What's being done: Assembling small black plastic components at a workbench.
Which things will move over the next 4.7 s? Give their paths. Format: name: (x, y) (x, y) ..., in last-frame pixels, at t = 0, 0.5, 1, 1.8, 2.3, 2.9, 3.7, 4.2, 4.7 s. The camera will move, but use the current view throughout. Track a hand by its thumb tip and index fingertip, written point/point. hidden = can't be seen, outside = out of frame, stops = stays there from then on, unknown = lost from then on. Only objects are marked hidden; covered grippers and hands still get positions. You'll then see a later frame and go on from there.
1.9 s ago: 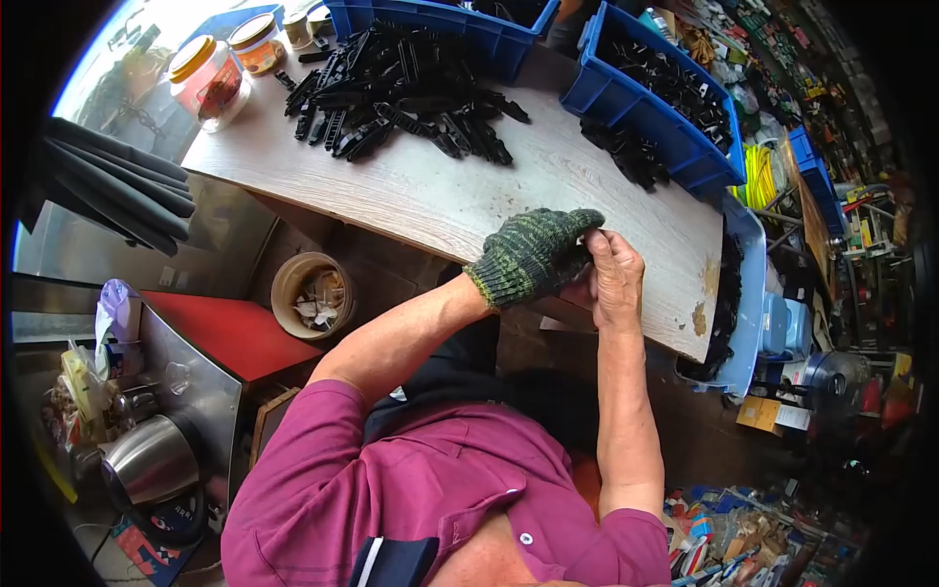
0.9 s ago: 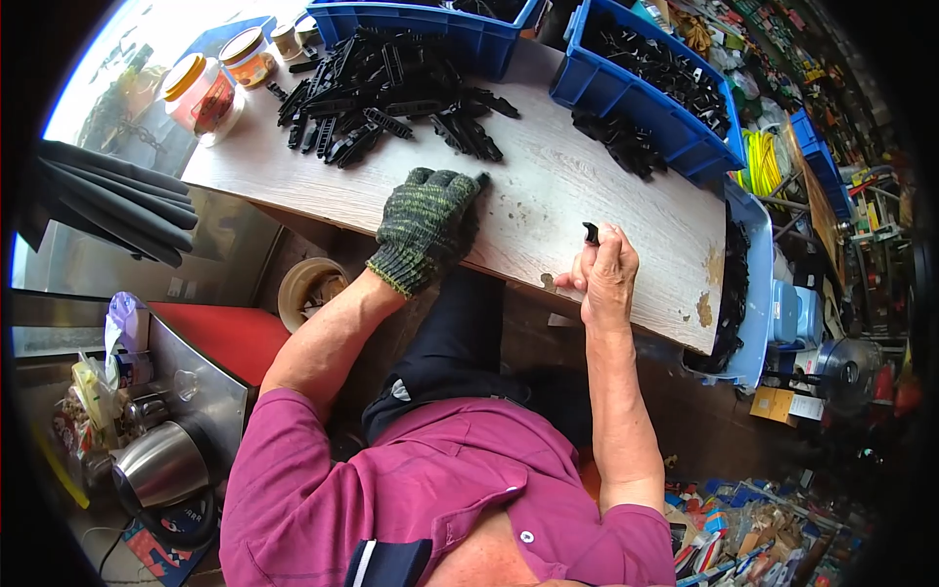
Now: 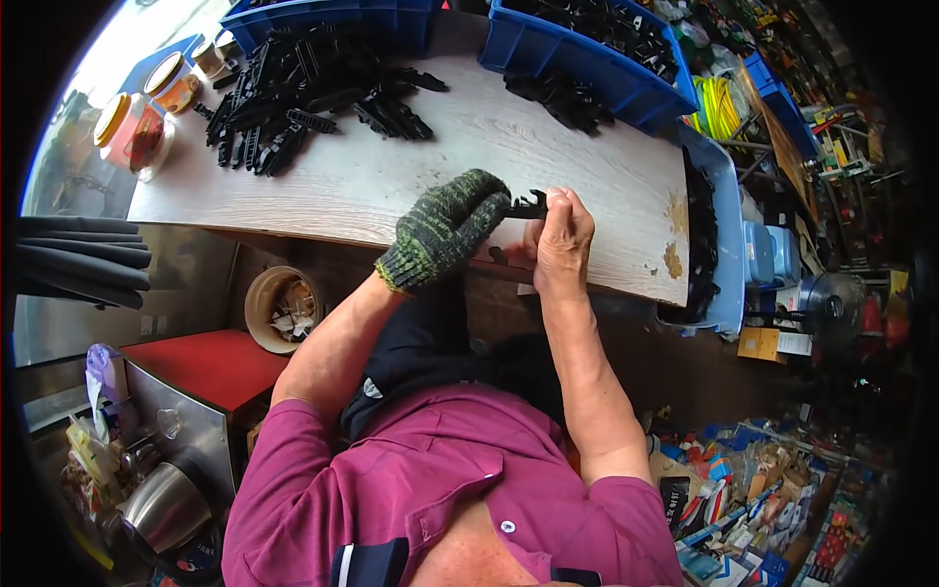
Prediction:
small black plastic clip: (538, 198) (547, 206) (562, 208) hidden hidden hidden hidden hidden hidden
long black plastic piece: (518, 210) (532, 212) (545, 210) hidden hidden hidden hidden hidden hidden
small black plastic clip: hidden hidden hidden hidden (601, 132) (594, 164) (539, 198) (519, 193) (548, 196)
long black plastic piece: hidden hidden hidden hidden hidden (443, 136) (431, 148) (431, 148) (453, 157)
left hand: (499, 204)/(500, 196) (521, 200)/(527, 182) (447, 165)/(461, 139) (424, 181)/(422, 155) (417, 156)/(432, 129) (416, 156)/(441, 130) (528, 208)/(526, 180) (516, 184)/(519, 174) (458, 151)/(444, 133)
right hand: (554, 189)/(542, 211) (555, 194)/(554, 222) (571, 197)/(569, 225) (625, 142)/(623, 156) (596, 129)/(598, 137) (598, 160)/(596, 170) (541, 187)/(533, 208) (523, 179)/(517, 199) (561, 177)/(552, 225)

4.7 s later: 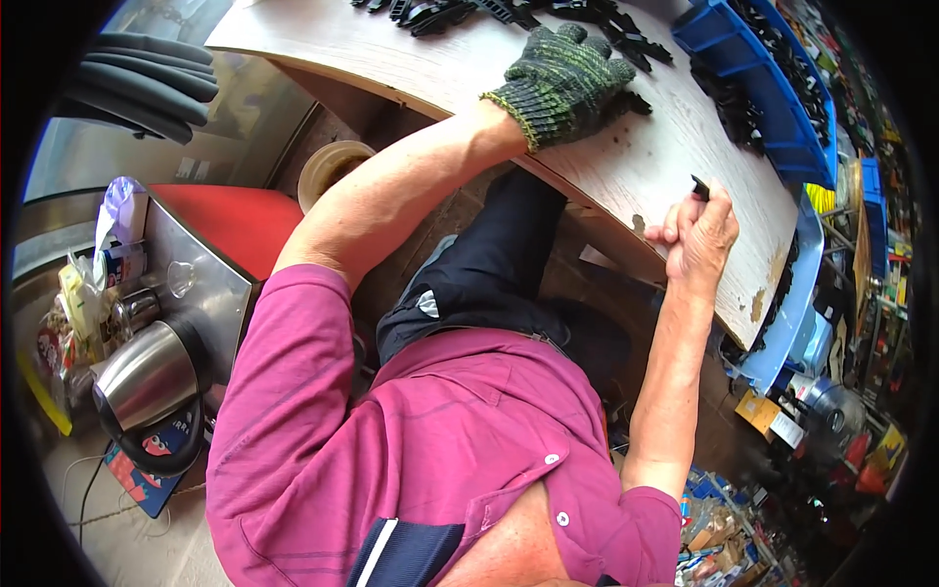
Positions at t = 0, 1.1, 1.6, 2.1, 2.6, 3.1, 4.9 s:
small black plastic clip: (700, 188) hidden (766, 215) hidden hidden hidden hidden
long black plastic piece: (629, 103) (702, 203) (762, 207) hidden hidden hidden hidden
small black plastic clip: hidden hidden hidden hidden (747, 148) (715, 158) (698, 172)
long black plastic piece: hidden hidden hidden hidden hidden (652, 104) (678, 171)
left hand: (629, 99)/(620, 74) (693, 196)/(699, 166) (628, 67)/(629, 47) (615, 100)/(641, 85) (615, 116)/(651, 108) (619, 108)/(654, 97) (663, 165)/(668, 152)
right hand: (720, 178)/(691, 215) (719, 190)/(704, 211) (781, 220)/(759, 224) (770, 176)/(764, 182) (746, 148)/(751, 146) (747, 155)/(743, 162) (720, 173)/(701, 185)

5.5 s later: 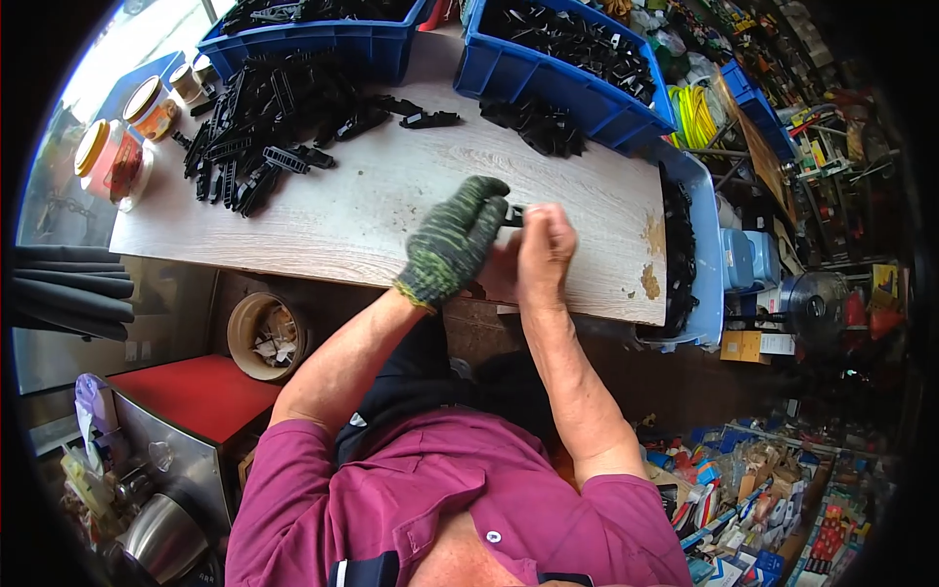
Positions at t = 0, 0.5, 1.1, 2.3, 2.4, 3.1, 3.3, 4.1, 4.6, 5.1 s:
small black plastic clip: (519, 213) (569, 200) hidden hidden hidden hidden hidden hidden hidden hidden
long black plastic piece: (509, 220) (554, 200) hidden hidden hidden hidden hidden hidden hidden hidden
long black plastic piece: (430, 120) (440, 134) (453, 150) (450, 156) (450, 155) (438, 155) (458, 170) (516, 217) (541, 217) (515, 215)
small black plastic clip: hidden hidden hidden (582, 156) (576, 156) (507, 199) (514, 206) (533, 205) (547, 210) (532, 211)
left hand: (504, 212)/(505, 193) (445, 145)/(447, 119) (433, 162)/(450, 146) (454, 151)/(446, 135) (457, 158)/(450, 140) (496, 214)/(499, 196) (484, 194)/(478, 158) (501, 215)/(508, 201) (532, 211)/(531, 190) (418, 110)/(412, 107)
right hand: (531, 205)/(530, 231) (585, 196)/(572, 215) (580, 144)/(584, 154) (583, 150)/(580, 155) (579, 154)/(575, 159) (515, 188)/(505, 205) (527, 193)/(517, 215) (550, 199)/(537, 219) (558, 203)/(550, 221) (547, 202)/(539, 223)

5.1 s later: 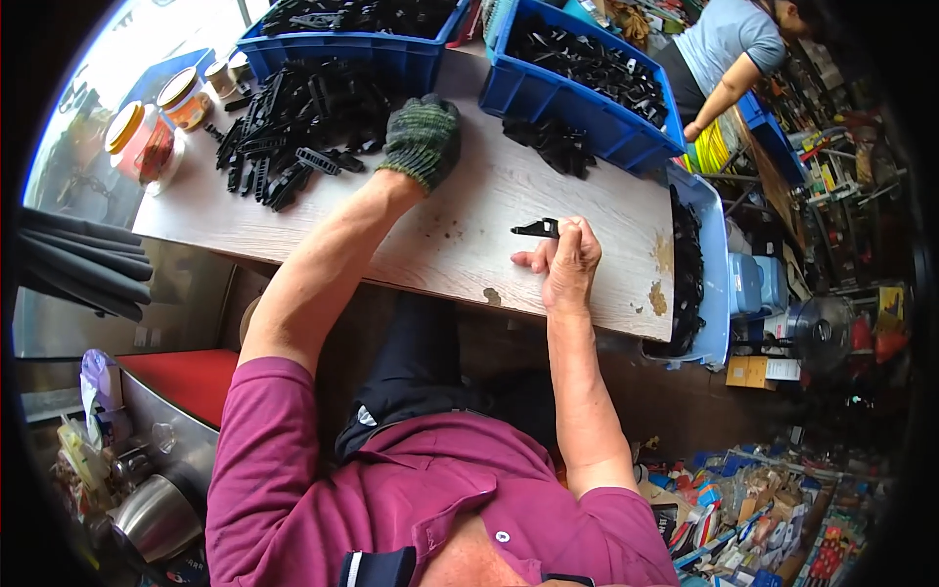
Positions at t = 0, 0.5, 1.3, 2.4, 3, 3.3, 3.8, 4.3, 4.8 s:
long black plastic piece: (534, 229) (676, 203) hidden hidden hidden hidden hidden hidden hidden
small black plastic clip: (550, 226) (681, 213) hidden hidden hidden hidden hidden hidden hidden
long black plastic piece: hidden hidden (482, 188) (460, 196) (485, 198) (531, 234) (551, 236) (544, 234) (540, 235)
small black plastic clip: hidden hidden (594, 172) (523, 230) (544, 222) (546, 223) (561, 232) (556, 230) (553, 230)
left hand: (447, 125)/(441, 121) (452, 216)/(483, 182) (473, 198)/(479, 181) (508, 210)/(509, 200) (475, 209)/(472, 196) (515, 241)/(520, 225) (544, 239)/(547, 215) (527, 227)/(531, 207) (550, 229)/(546, 208)
right hand: (564, 218)/(556, 237) (677, 208)/(662, 221) (593, 176)/(592, 183) (527, 215)/(520, 229) (557, 212)/(545, 230) (560, 216)/(549, 235) (571, 222)/(562, 243) (568, 220)/(555, 236) (572, 223)/(563, 243)

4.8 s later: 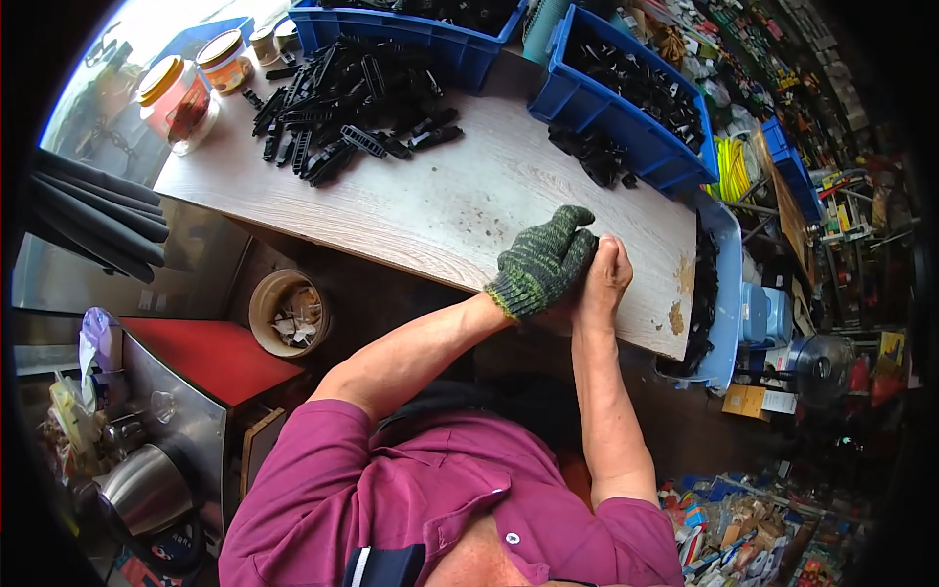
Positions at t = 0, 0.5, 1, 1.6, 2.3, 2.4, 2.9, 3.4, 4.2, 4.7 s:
long black plastic piece: (576, 241) (571, 241) (567, 241) (566, 241) (624, 237) (669, 234) hidden hidden hidden hidden
small black plastic clip: (587, 238) (585, 238) (582, 238) (581, 238) (636, 238) (679, 238) hidden hidden hidden hidden
small black plastic clip: (629, 181) (629, 181) (629, 181) (629, 181) (629, 181) (629, 181) (629, 181) (640, 180) (636, 196) (572, 231)
long black plastic piece: hidden hidden hidden hidden (484, 194) (494, 204) (503, 201) (511, 202) (514, 202) (499, 197)
long black plastic piece: hidden hidden hidden hidden (479, 173) (490, 183) (504, 177) (505, 175) (487, 172) (476, 170)
left hand: (586, 237)/(583, 216) (583, 235)/(576, 208) (461, 137)/(441, 122) (466, 157)/(447, 148) (461, 198)/(485, 176) (471, 204)/(497, 180) (489, 201)/(505, 181) (494, 197)/(508, 176) (491, 203)/(505, 178) (564, 236)/(574, 203)
right hand: (606, 234)/(596, 251) (605, 232)/(598, 253) (599, 228)/(587, 243) (596, 229)/(584, 243) (649, 228)/(640, 247) (690, 237)/(679, 250) (642, 186)/(642, 200) (636, 180)/(634, 194) (640, 193)/(637, 207) (582, 228)/(578, 232)

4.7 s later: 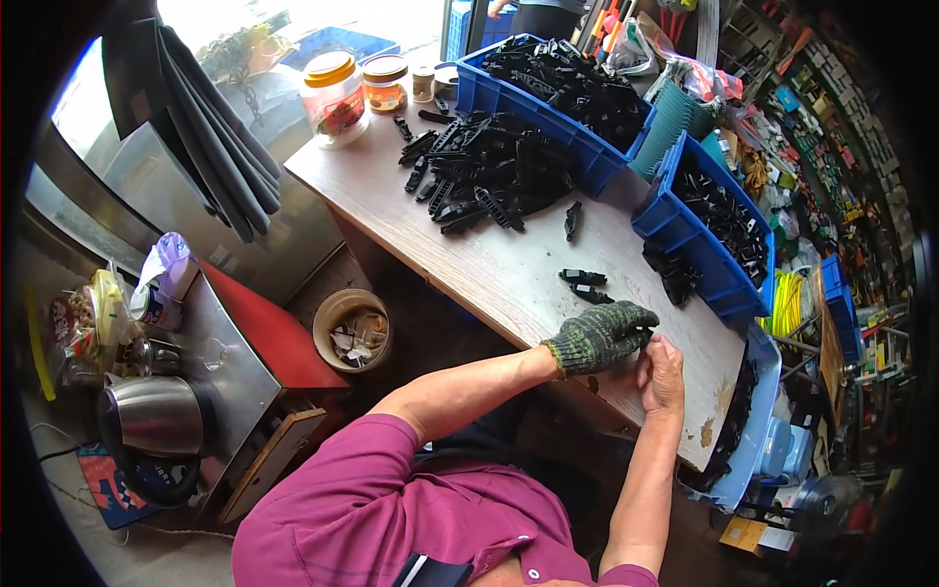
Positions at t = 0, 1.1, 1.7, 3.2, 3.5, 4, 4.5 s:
long black plastic piece: (591, 295) hidden (638, 358) hidden hidden hidden hidden
long black plastic piece: (582, 277) (582, 277) (582, 277) (608, 275) (608, 275) (591, 278) (591, 278)
left hand: (635, 342)/(650, 316) (604, 312)/(607, 290) (625, 354)/(629, 340) (580, 284)/(607, 273) (590, 286)/(607, 274) (624, 324)/(643, 305) (626, 313)/(628, 303)
right hand: (650, 339)/(645, 342) (655, 335)/(637, 352) (675, 344)/(649, 353) (677, 301)/(680, 305) (664, 295)/(668, 301) (649, 332)/(644, 337) (637, 324)/(627, 328)

